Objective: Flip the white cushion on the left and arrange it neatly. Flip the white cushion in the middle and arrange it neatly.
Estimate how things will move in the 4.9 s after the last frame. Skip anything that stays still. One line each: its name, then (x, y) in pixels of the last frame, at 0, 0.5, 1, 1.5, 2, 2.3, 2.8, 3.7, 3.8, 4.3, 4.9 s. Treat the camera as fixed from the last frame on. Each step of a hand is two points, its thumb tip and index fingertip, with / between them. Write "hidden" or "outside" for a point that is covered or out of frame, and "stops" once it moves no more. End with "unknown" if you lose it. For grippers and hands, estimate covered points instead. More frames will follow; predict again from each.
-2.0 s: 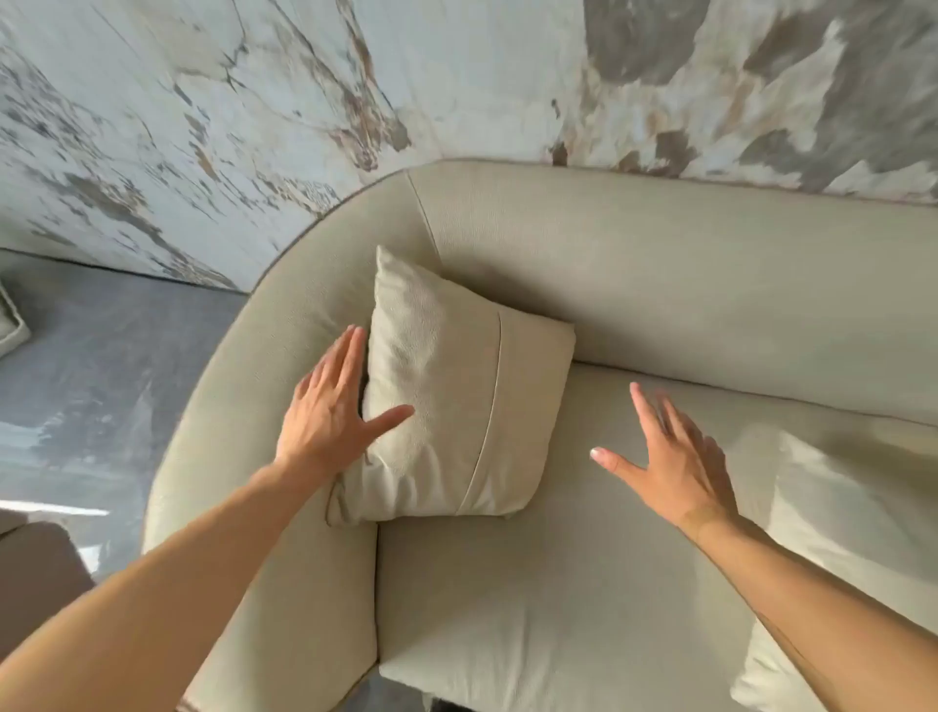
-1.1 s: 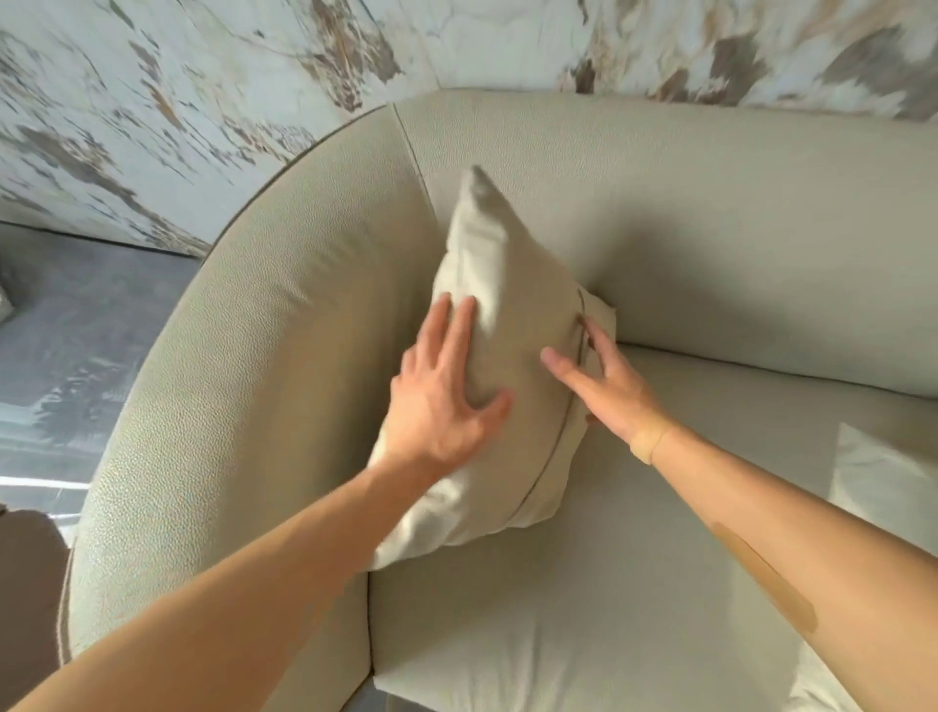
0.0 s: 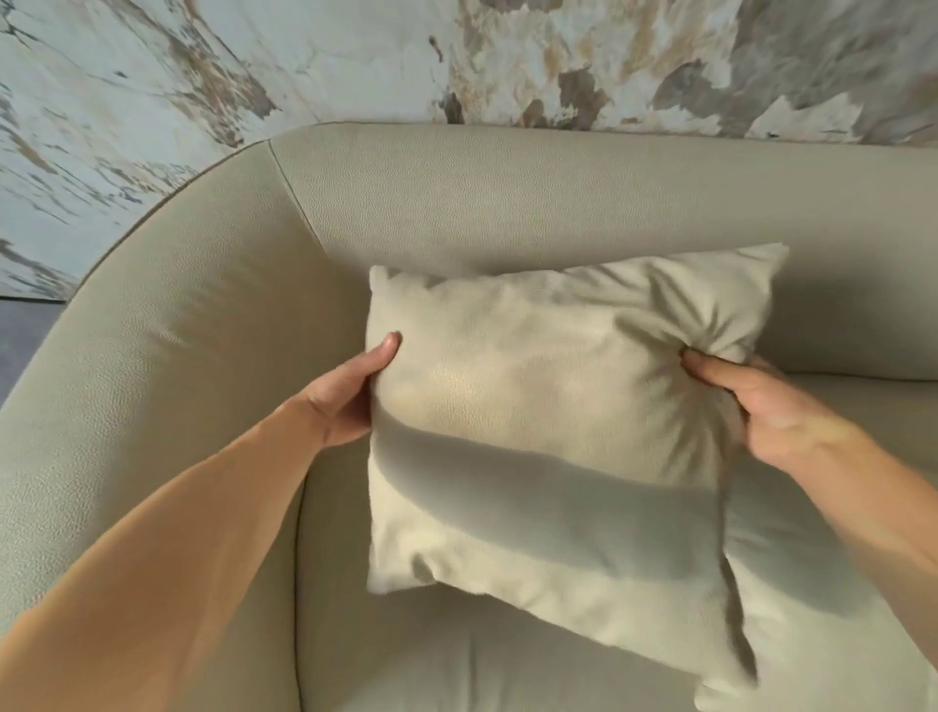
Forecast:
off-white leather cushion: (564, 437) (470, 363) (461, 345) (462, 334) (451, 326) (448, 329) (428, 326) stops
left hand: (408, 348)/(431, 352) (361, 341)/(344, 302) (358, 313)/(329, 281) (357, 297)/(308, 248) (342, 293)/(292, 247) (333, 295)/(281, 248) (304, 308)/(272, 256) unknown
right hand: (681, 371)/(659, 348) (578, 340)/(585, 335) (561, 298)/(585, 292) (570, 273)/(578, 277) (559, 279)/(571, 285) (567, 270)/(591, 263) (619, 323)/(662, 274) unknown

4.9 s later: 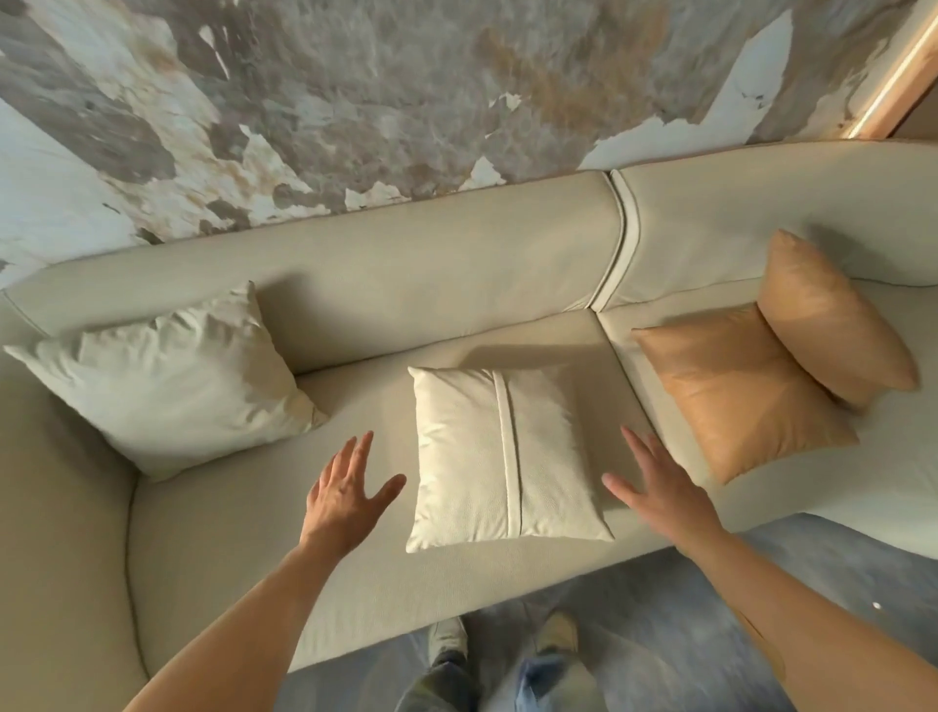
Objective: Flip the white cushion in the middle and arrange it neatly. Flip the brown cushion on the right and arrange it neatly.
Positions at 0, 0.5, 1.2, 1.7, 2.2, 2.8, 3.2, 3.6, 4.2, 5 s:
off-white leather cushion: (501, 455) (501, 455) (505, 438) (499, 364) (481, 318) stops
left hand: (403, 475)/(366, 432) (453, 515)/(416, 486) (451, 468)/(427, 464) (448, 354)/(414, 349) (406, 291)/(388, 268) (402, 291)/(376, 248) (456, 270)/(421, 215) (643, 283)/(579, 192) outside outside/(914, 223)
right hand: (601, 476)/(621, 427) (573, 520)/(588, 464) (585, 466)/(597, 418) (598, 347)/(594, 312) (557, 260)/(565, 232) (547, 274)/(558, 232) (615, 268)/(616, 230) (862, 276)/(875, 212) outside outside

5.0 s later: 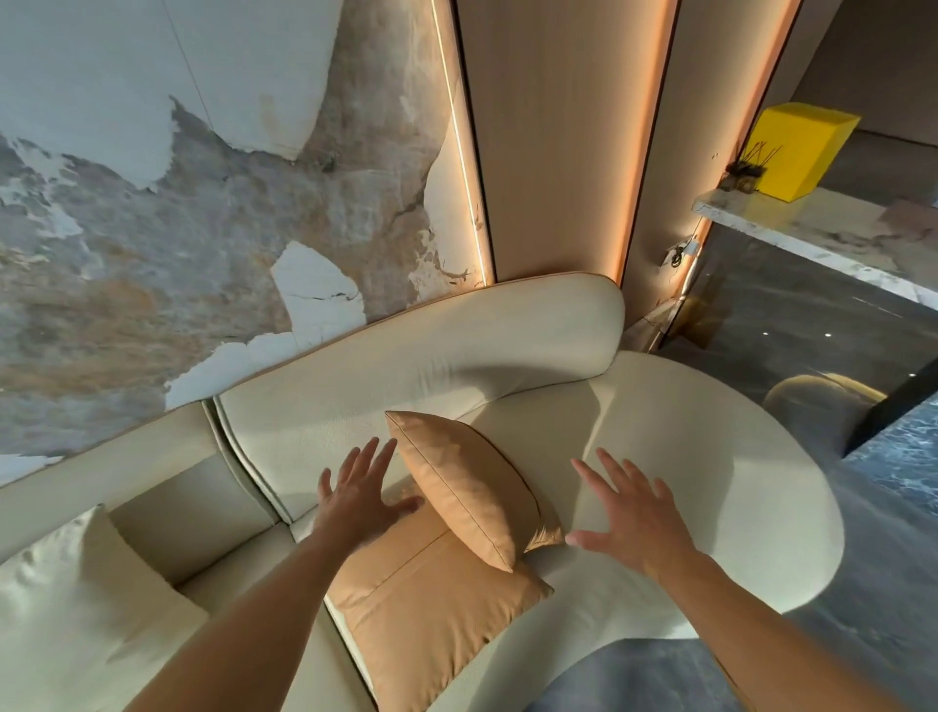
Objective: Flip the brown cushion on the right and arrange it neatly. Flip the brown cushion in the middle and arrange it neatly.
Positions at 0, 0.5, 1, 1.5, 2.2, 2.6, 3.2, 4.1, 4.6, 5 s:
tan brown leather cushion: (469, 484) (469, 484) (484, 463) (561, 416) (564, 409) (548, 397) (530, 383) (537, 375) stops
left hand: (425, 493)/(390, 436) (529, 574)/(492, 506) (532, 502)/(530, 483) (554, 343)/(557, 341) (518, 364)/(516, 365) (515, 360)/(509, 359) (537, 363)/(507, 342) (462, 477)/(416, 466) (374, 606)/(329, 613) (368, 587)/(345, 611)
right hand: (565, 529)/(575, 451) (586, 514)/(572, 451) (649, 519)/(625, 462) (662, 437)/(659, 383) (653, 340)/(652, 326) (625, 330)/(623, 322) (592, 340)/(589, 318) (539, 430)/(524, 401) (472, 522)/(464, 485) (453, 534)/(462, 498)

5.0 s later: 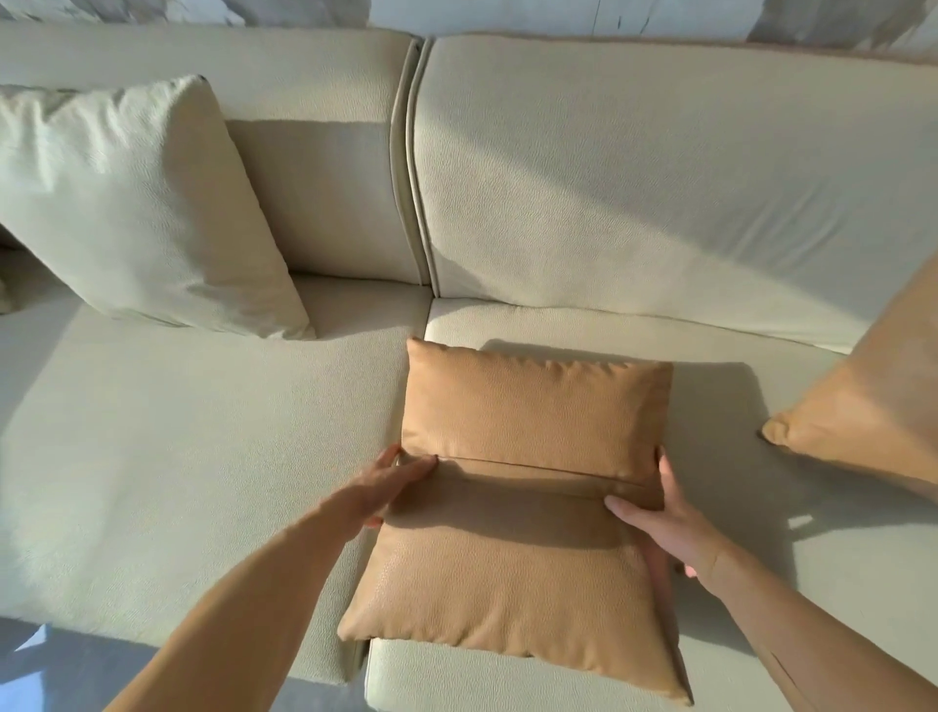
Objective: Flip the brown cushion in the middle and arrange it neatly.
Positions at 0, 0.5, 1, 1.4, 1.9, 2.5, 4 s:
tan brown leather cushion: (525, 506) (526, 491) (486, 370) (516, 358) (542, 315) (588, 277) (792, 371)
left hand: (439, 453)/(409, 441) (410, 398)/(407, 392) (447, 239)/(435, 253) (506, 270)/(500, 294) (415, 270)/(434, 194) (483, 197)/(491, 149) unknown
right hand: (604, 493)/(657, 449) (634, 406)/(644, 397) (541, 292)/(517, 258) (680, 318)/(676, 316) (728, 225)/(735, 240) (760, 173)/(764, 152) unknown

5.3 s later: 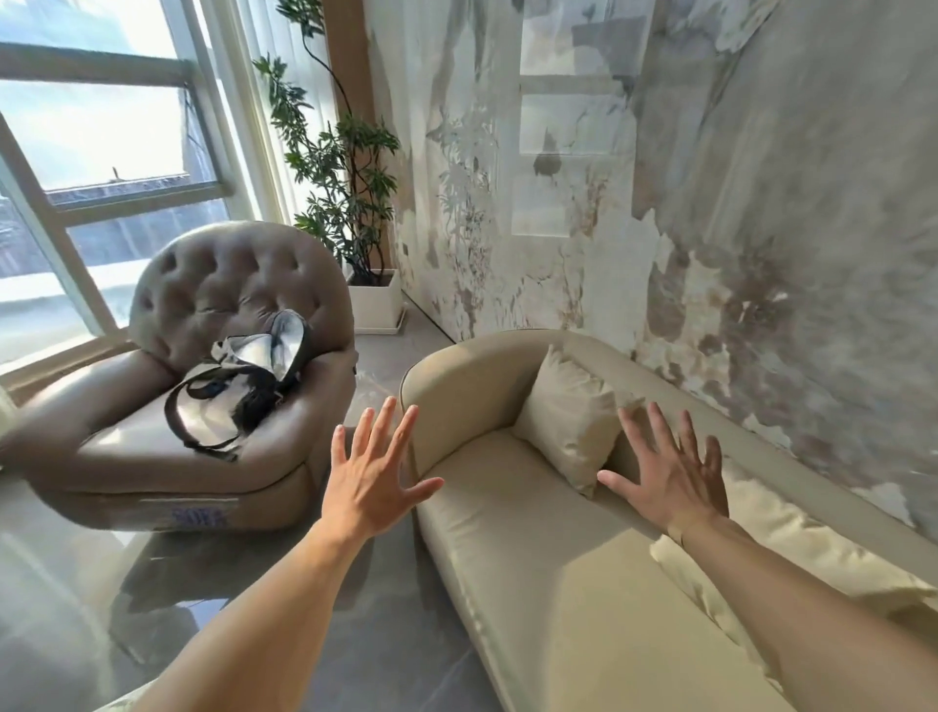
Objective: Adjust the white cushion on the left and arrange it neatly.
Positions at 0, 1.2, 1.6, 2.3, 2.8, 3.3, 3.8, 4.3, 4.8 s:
left hand: (440, 479)/(409, 405) (518, 332)/(518, 300) (514, 330)/(522, 304) (524, 380)/(520, 365) (533, 407)/(535, 396) (533, 409)/(540, 396) (534, 410)/(544, 399) (531, 406)/(537, 394) (531, 404)/(533, 393)
right hand: (600, 466)/(627, 404) (625, 372)/(664, 353) (587, 367)/(627, 356) (572, 420)/(613, 425) (572, 444)/(613, 455) (566, 433)/(599, 447) (572, 444)/(605, 448) (569, 441)/(597, 448) (571, 435)/(609, 442)

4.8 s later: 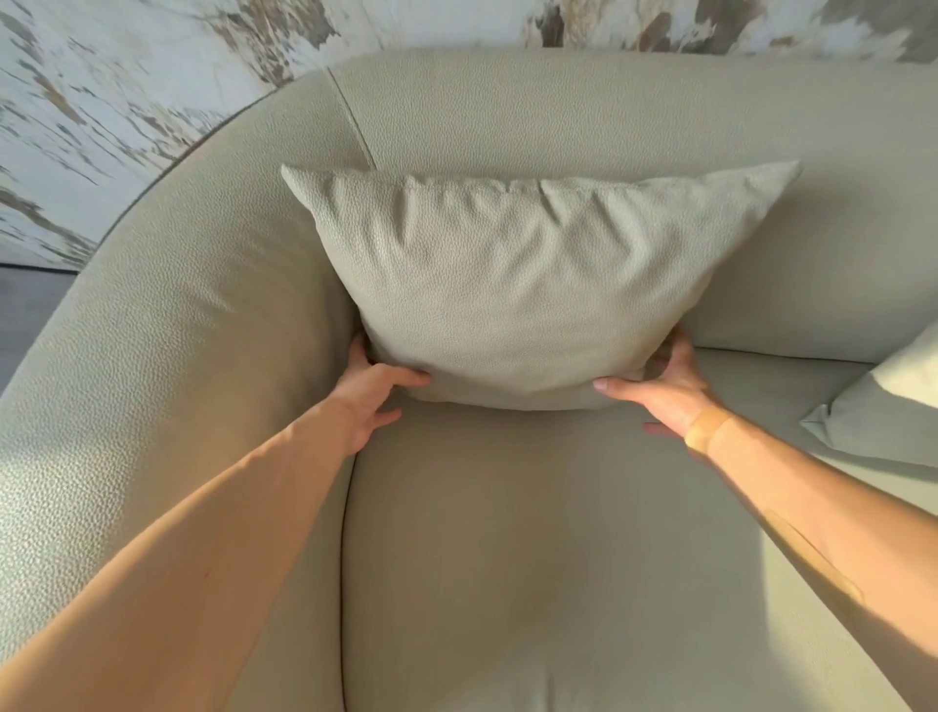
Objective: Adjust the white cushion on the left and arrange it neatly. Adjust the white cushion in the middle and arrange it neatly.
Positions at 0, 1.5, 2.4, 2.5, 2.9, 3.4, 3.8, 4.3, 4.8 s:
off-white leather cushion: (525, 285) (527, 299) (513, 306) stops
off-white leather cushion: (887, 408) (887, 408) (887, 408) (887, 408) (887, 408) (887, 408) (887, 408) (887, 408) outside
left hand: (434, 385)/(381, 327) (430, 316)/(355, 288) (735, 337)/(464, 100) outside/(620, 78) unknown
right hand: (595, 381)/(664, 319) (628, 309)/(699, 282) outside outside unknown

